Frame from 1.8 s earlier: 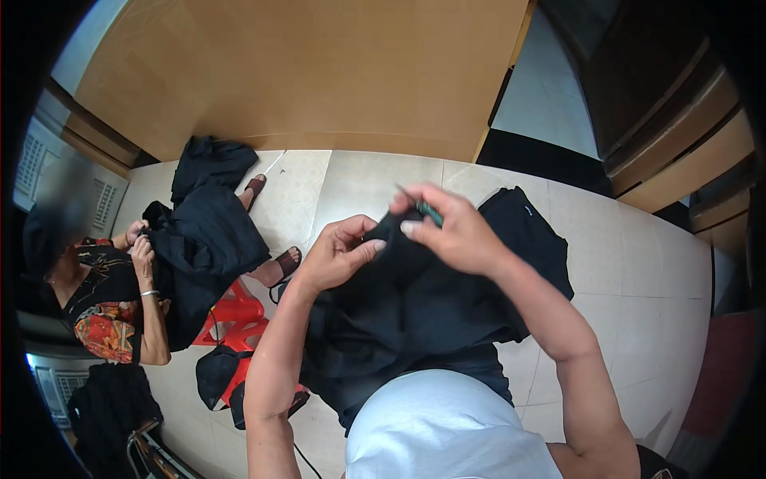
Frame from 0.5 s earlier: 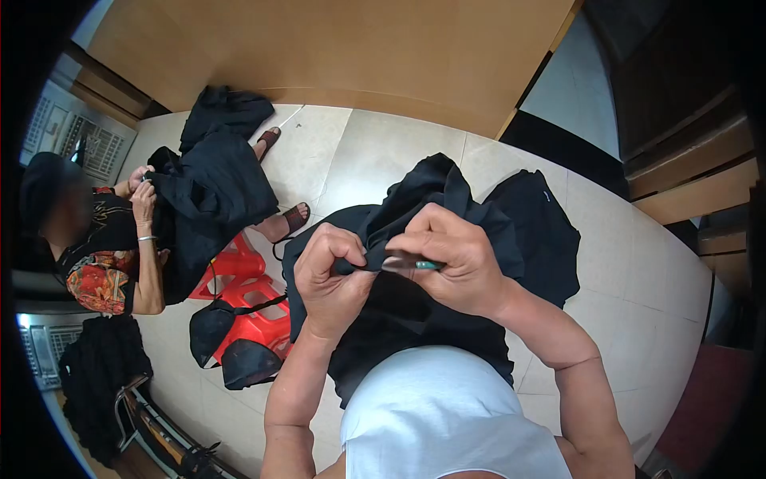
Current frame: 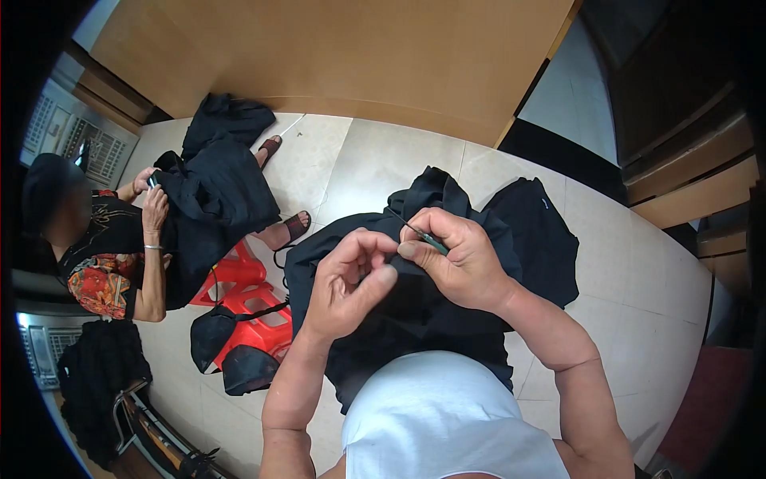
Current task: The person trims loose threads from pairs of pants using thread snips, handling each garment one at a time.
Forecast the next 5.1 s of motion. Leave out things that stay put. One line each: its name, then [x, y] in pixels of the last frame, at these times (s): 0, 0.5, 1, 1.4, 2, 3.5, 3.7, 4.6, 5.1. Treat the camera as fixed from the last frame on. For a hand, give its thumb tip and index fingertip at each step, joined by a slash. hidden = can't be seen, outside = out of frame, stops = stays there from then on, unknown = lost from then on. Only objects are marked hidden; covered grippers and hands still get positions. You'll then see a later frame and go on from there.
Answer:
green-handled thread snips: [425, 236] [422, 231] [422, 253] [420, 268] [464, 235] [539, 193] [550, 169] [572, 230] [639, 275]
black pants: [413, 269] [418, 279] [428, 278] [432, 285] [429, 262] [485, 263] [469, 245] [522, 229] [610, 194]
left hand: [404, 269]/[394, 258] [397, 264]/[400, 258] [391, 256]/[394, 251] [392, 262]/[397, 259] [413, 293]/[414, 298] [450, 190]/[457, 177] [422, 203]/[426, 196] [356, 153]/[355, 156] [545, 151]/[548, 151]
right hand: [400, 250]/[408, 251] [403, 247]/[412, 253] [420, 260]/[421, 270] [419, 274]/[419, 278] [433, 248]/[440, 247] [522, 203]/[519, 206] [535, 180]/[532, 181] [574, 239]/[567, 226] [633, 275]/[632, 265]

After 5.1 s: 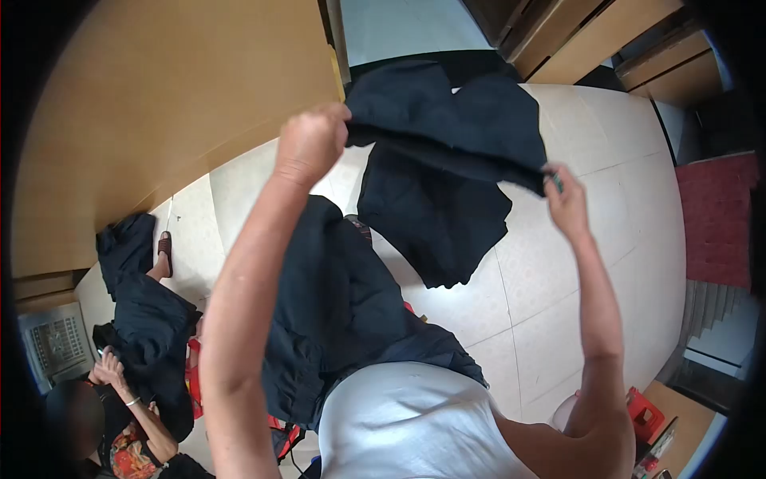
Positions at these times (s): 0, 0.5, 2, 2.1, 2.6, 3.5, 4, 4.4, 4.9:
green-handled thread snips: [557, 181] [463, 276] [274, 331] [264, 327] [256, 331] [252, 331] [266, 363] [273, 359] [289, 326]
black pants: [445, 126] [432, 204] [369, 246] stops
black pants: [329, 299] [329, 299] [264, 370] [262, 373] [263, 370] [269, 376] [266, 374] [265, 371] [279, 345]
left hand: [336, 127]/[343, 121] [312, 241]/[308, 242] [231, 384]/[234, 376] [229, 387]/[232, 378] [240, 390]/[239, 374] [262, 388]/[250, 386] [238, 368]/[233, 368] [244, 364]/[240, 366] [255, 341]/[253, 336]
right hand: [548, 185]/[542, 173] [464, 282]/[465, 273] [275, 353]/[267, 345] [267, 351]/[261, 344] [257, 355]/[253, 349] [250, 351]/[249, 344] [257, 370]/[269, 353] [270, 364]/[281, 353] [285, 338]/[290, 328]

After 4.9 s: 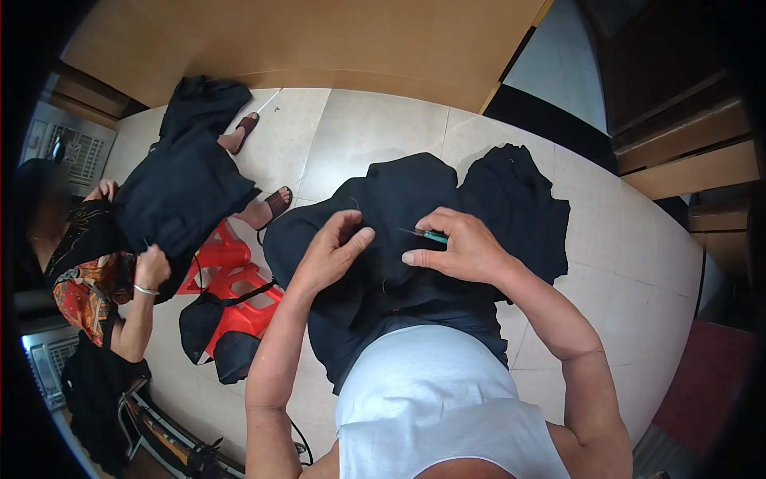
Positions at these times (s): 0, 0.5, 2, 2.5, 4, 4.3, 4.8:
green-handled thread snips: [427, 235] [454, 214] [416, 213] [415, 243] [423, 241] [407, 257] [418, 238]
black pants: [389, 251] [393, 264] [389, 264] [394, 255] [382, 281] [386, 282] [389, 263]
left hand: [369, 233]/[368, 228] [379, 277]/[379, 271] [380, 270]/[389, 256] [384, 264]/[395, 245] [380, 287]/[388, 275] [387, 285]/[395, 269] [378, 267]/[387, 253]
right hand: [417, 243]/[424, 238] [435, 232]/[439, 234] [403, 232]/[407, 239] [407, 249]/[414, 246] [400, 265]/[406, 263] [389, 271]/[397, 268] [412, 246]/[420, 249]

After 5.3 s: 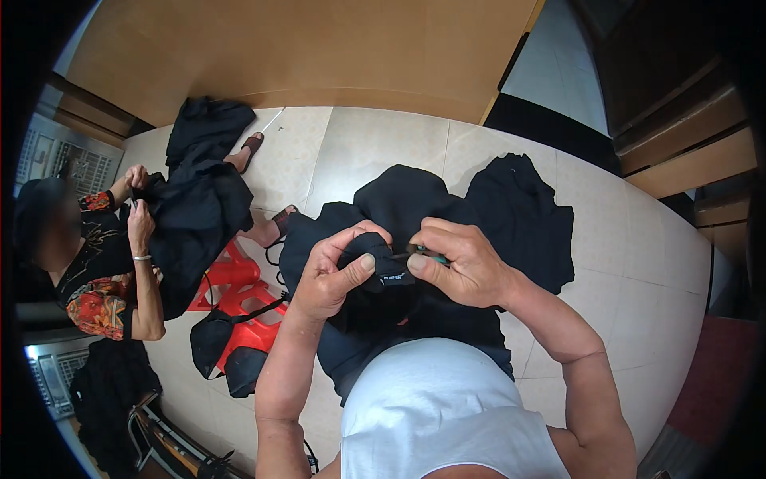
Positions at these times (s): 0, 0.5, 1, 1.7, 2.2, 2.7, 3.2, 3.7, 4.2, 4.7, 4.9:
green-handled thread snips: [420, 254] [413, 257] [400, 279] [401, 271] [430, 225] [415, 255] [408, 254] [419, 235] [447, 230] [408, 255] [395, 256]
black pants: [387, 263] [391, 266] [385, 271] [387, 265] [388, 268] [392, 266] [389, 262] [390, 268] [379, 261] [367, 258] [361, 259]
left hand: [378, 262]/[386, 251] [382, 263]/[388, 254] [383, 264]/[389, 255] [382, 259]/[389, 244] [391, 266]/[389, 241] [391, 265]/[387, 241] [389, 265]/[385, 242] [388, 277]/[384, 252] [353, 276]/[345, 266] [347, 288]/[338, 299] [346, 290]/[336, 301]
right hand: [407, 260]/[416, 262] [409, 264]/[417, 262] [405, 274]/[399, 272] [398, 262]/[400, 265] [405, 244]/[411, 255] [412, 262]/[425, 266] [409, 259]/[424, 266] [400, 250]/[412, 246] [419, 252]/[422, 241] [391, 283]/[396, 264] [379, 280]/[379, 259]

